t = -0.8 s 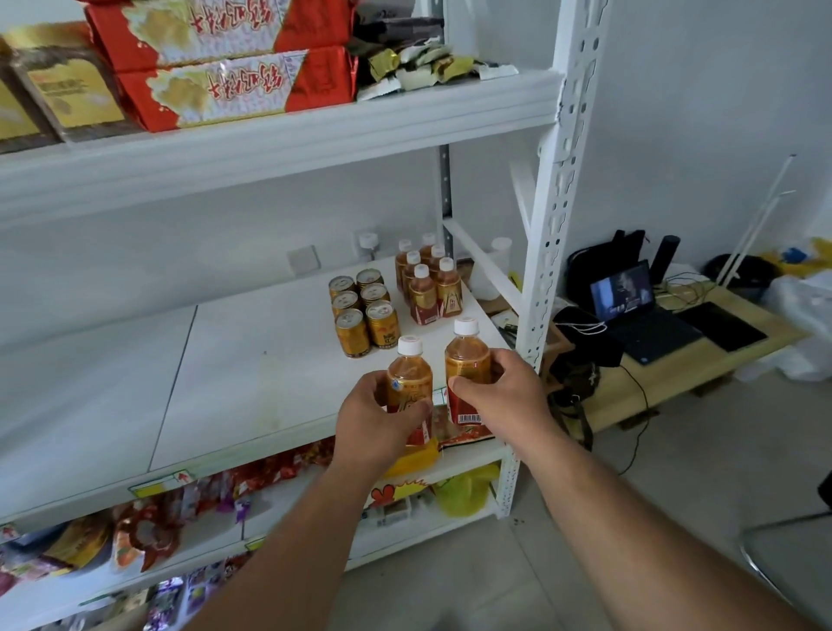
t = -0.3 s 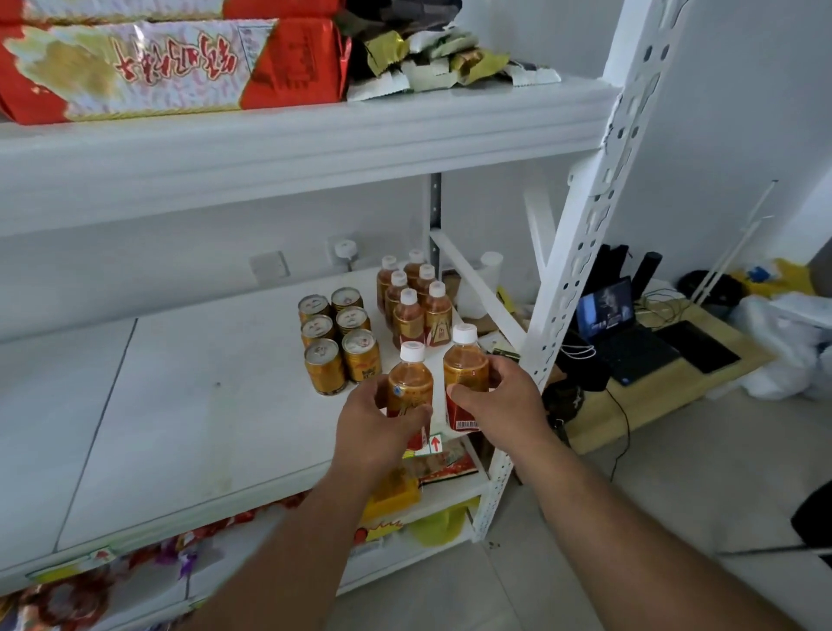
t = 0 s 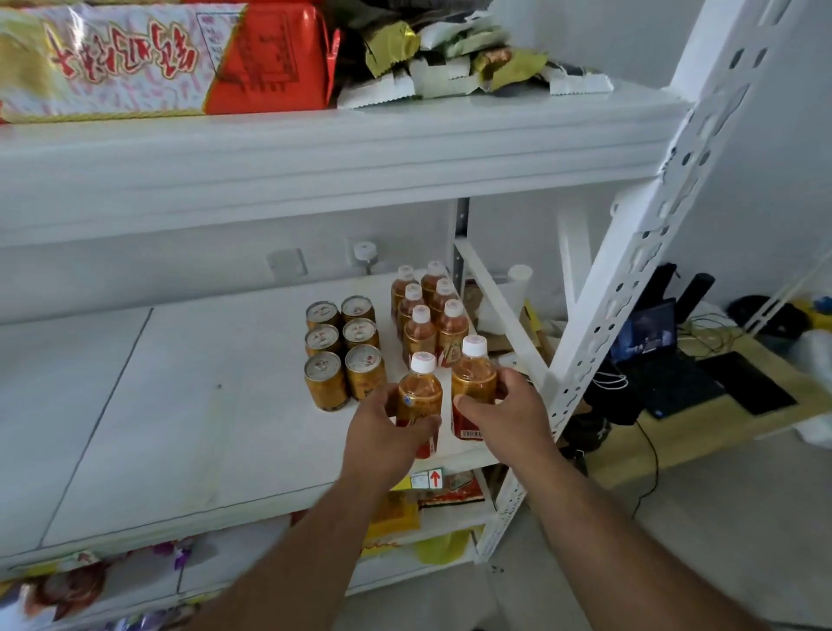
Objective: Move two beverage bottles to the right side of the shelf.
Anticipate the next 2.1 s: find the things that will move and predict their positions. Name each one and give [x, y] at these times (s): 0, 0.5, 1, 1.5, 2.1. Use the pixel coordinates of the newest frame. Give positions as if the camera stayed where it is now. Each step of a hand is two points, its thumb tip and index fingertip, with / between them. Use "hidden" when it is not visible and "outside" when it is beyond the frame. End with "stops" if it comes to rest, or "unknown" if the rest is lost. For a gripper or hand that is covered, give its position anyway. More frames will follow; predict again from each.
amber tea bottle with white cap: [420, 401] [427, 380] [423, 369] stops
amber tea bottle with white cap: [473, 386] [470, 361] [463, 353] stops
left hand: [438, 416]/[414, 389] [445, 396]/[420, 370] [441, 393]/[414, 364] [444, 387]/[414, 360] [430, 385]/[411, 360]
right hand: [457, 396]/[475, 368] [456, 369]/[474, 348] [449, 363]/[466, 338] [452, 376]/[467, 346] [459, 372]/[467, 351]

